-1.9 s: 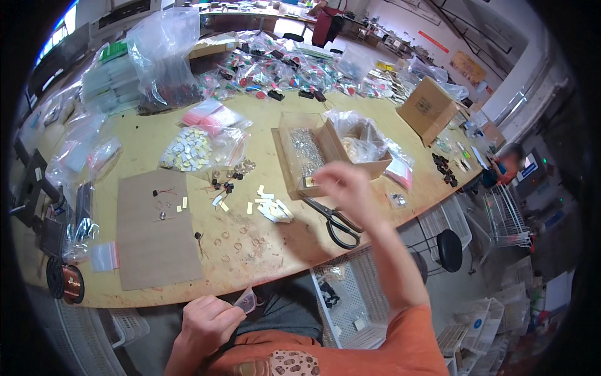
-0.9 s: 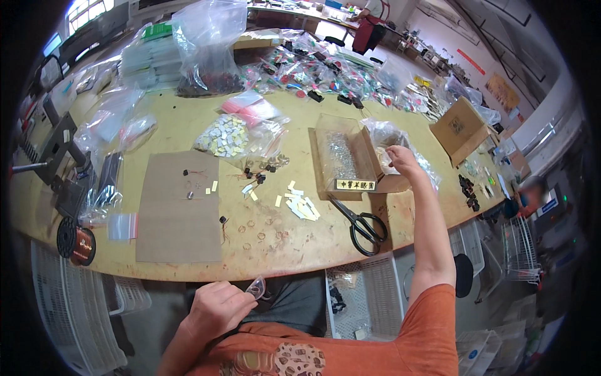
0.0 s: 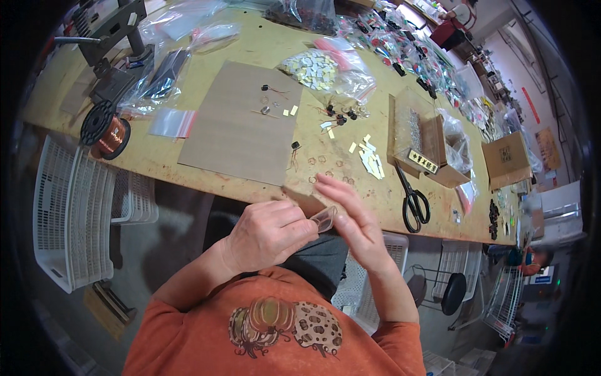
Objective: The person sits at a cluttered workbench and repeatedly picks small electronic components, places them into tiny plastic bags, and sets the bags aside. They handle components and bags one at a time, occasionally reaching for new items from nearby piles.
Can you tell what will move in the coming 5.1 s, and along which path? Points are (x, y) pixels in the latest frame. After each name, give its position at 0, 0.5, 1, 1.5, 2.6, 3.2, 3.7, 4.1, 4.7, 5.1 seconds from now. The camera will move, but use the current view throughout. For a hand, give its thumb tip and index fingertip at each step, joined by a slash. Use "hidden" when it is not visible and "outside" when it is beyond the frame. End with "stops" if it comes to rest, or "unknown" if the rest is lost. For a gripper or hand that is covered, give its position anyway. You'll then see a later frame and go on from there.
small clear zip bag with red seal: (323, 220) (307, 217) (304, 215) (303, 217) (297, 214) (306, 206) (300, 206) (293, 207) (281, 201) (280, 197)
pinch of tiny metal parts: hidden hidden hidden (413, 135) (421, 134) (335, 209) hidden hidden hidden hidden
left hand: (311, 236)/(308, 230) (297, 228)/(294, 226) (293, 230)/(291, 227) (295, 232)/(292, 228) (289, 228)/(287, 225) (298, 227)/(298, 223) (297, 228)/(298, 224) (290, 226)/(292, 223) (276, 217)/(275, 215) (277, 216)/(275, 212)
right hand: (339, 211)/(319, 191) (435, 139)/(430, 136) (405, 146)/(406, 142) (413, 128)/(412, 128) (422, 125)/(416, 116) (361, 182)/(325, 195) unknown

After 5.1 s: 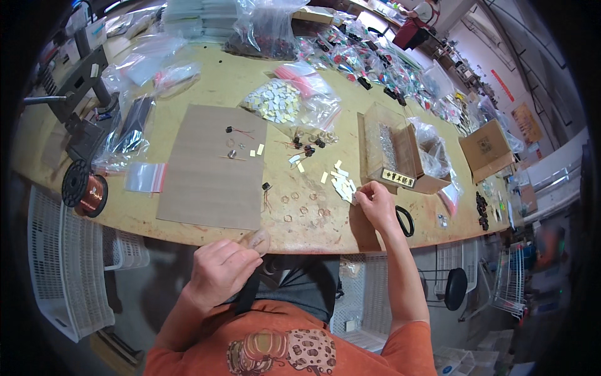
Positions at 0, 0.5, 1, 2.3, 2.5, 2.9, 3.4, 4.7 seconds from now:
small clear zip bag with red seal: (256, 243) (230, 215) (231, 220) (235, 215) (237, 213) (237, 213) (236, 210) (291, 242)
small white adhesive pads: hidden hidden hidden (351, 199) (352, 196) (356, 190) (370, 188) hidden
left hand: (256, 260)/(253, 258) (230, 227)/(227, 229) (220, 232)/(217, 235) (236, 231)/(234, 232) (236, 229)/(232, 231) (236, 228)/(233, 232) (231, 224)/(227, 225) (283, 260)/(280, 257)
right hand: (359, 195)/(363, 193) (333, 128)/(329, 123) (289, 115)/(290, 115) (357, 195)/(359, 192) (357, 194)/(360, 192) (360, 193)/(362, 191) (377, 188)/(376, 185) (307, 245)/(300, 236)

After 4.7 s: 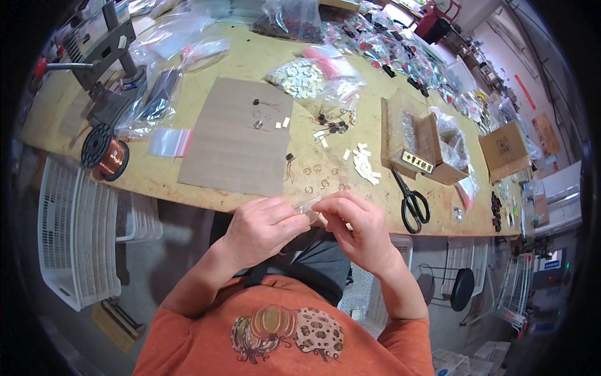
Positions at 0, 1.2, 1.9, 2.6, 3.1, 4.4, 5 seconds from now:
small clear zip bag with red seal: (311, 211) (288, 204) (270, 199) (277, 199) (281, 204) (288, 220) (295, 232)
black buzzer with red wires: hidden hidden (341, 130) (335, 186) (312, 222) hidden hidden
left hand: (302, 228)/(299, 224) (288, 222)/(284, 217) (267, 217)/(262, 214) (273, 220)/(271, 214) (278, 225)/(277, 219) (280, 239)/(281, 235) (287, 229)/(287, 224)
right hand: (327, 215)/(321, 204) (303, 216)/(300, 203) (348, 132)/(348, 128) (343, 176)/(339, 174) (315, 215)/(309, 214) (296, 236)/(290, 223) (306, 232)/(306, 221)

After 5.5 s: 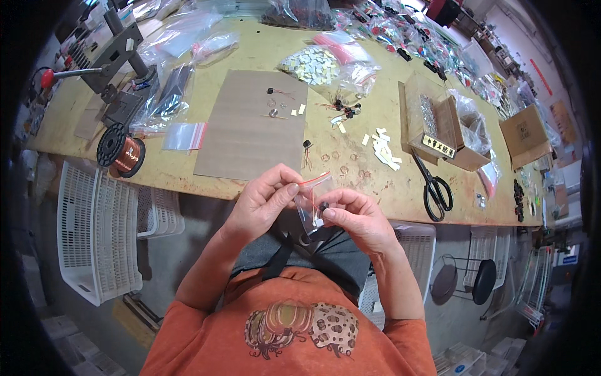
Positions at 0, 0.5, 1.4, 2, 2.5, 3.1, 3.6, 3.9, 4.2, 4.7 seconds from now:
small clear zip bag with red seal: (313, 202) (309, 201) (320, 203) (313, 206) (316, 204) (314, 207) (314, 207) (316, 214) (316, 222) (316, 221)
black buzzer with red wires: (324, 206) (317, 201) (322, 204) (314, 203) (315, 203) (313, 207) (313, 208) (314, 214) (316, 218) (319, 225)
thin wooden stick: (313, 203) (309, 200) (314, 208) (308, 213) (309, 207) (306, 210) (307, 214) (307, 219) hidden hidden
left hand: (294, 185)/(303, 188) (289, 182)/(298, 182) (305, 192)/(312, 180) (299, 192)/(302, 188) (301, 189)/(304, 181) (299, 191)/(301, 183) (302, 192)/(303, 176) (305, 198)/(307, 174) (310, 215)/(316, 187) (303, 212)/(304, 206)
right hand: (328, 213)/(318, 200) (322, 219)/(317, 203) (322, 216)/(318, 205) (323, 217)/(317, 204) (325, 220)/(317, 210) (319, 223)/(315, 214) (338, 213)/(317, 209) (335, 213)/(318, 209) (324, 213)/(323, 207) (335, 208)/(332, 206)

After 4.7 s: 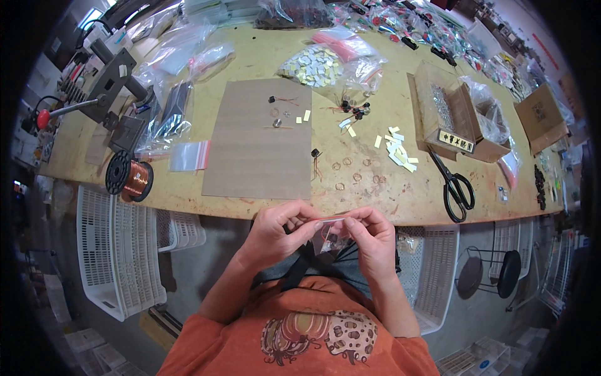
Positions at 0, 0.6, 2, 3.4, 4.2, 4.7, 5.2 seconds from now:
small clear zip bag with red seal: (330, 235) (330, 235) (346, 226) (500, 199) (495, 196) stops
small clear zip bag with red seal: hidden hidden hidden hidden (196, 155) (190, 156) (318, 241)
black buzzer with red wires: (332, 239) (329, 239) (345, 231) hidden hidden hidden hidden
small white adhesive pads: (323, 245) (322, 248) (337, 245) hidden hidden hidden hidden
left hand: (316, 226)/(316, 220) (312, 223)/(312, 224) (312, 222)/(318, 223) (280, 190)/(284, 189) (189, 158)/(182, 160) (175, 164)/(175, 168) (297, 239)/(292, 242)
right hand: (349, 220)/(345, 218) (344, 219)/(342, 216) (364, 206)/(361, 208) (495, 200)/(494, 196) (488, 204)/(489, 199) (488, 204)/(489, 200) (339, 251)/(337, 242)

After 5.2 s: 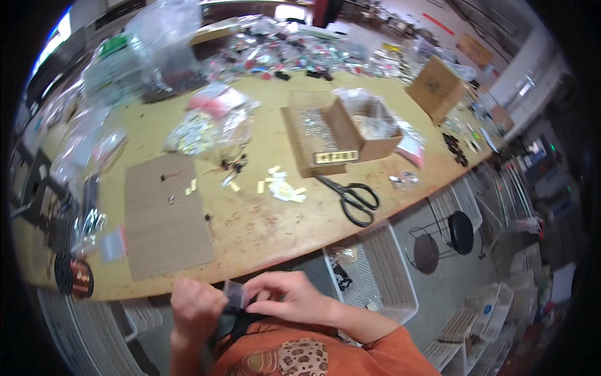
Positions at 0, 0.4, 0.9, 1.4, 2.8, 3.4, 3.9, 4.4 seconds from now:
small clear zip bag with red seal: (234, 294) (247, 292) (249, 297) (249, 293) (170, 258) (173, 256) (229, 266) (231, 270)
thin wooden stick: hidden hidden hidden hidden hidden hidden (253, 249) (229, 277)
left hand: (217, 297)/(213, 301) (239, 297)/(233, 299) (256, 301)/(250, 291) (239, 297)/(237, 298) (171, 273)/(168, 272) (173, 267)/(171, 268) (233, 286)/(225, 285) (228, 290)/(222, 291)
right hand: (256, 297)/(251, 290) (256, 298)/(250, 301) (252, 292)/(254, 295) (246, 296)/(252, 301) (362, 131)/(360, 126) (379, 120)/(377, 118) (266, 238)/(265, 236) (246, 278)/(238, 273)

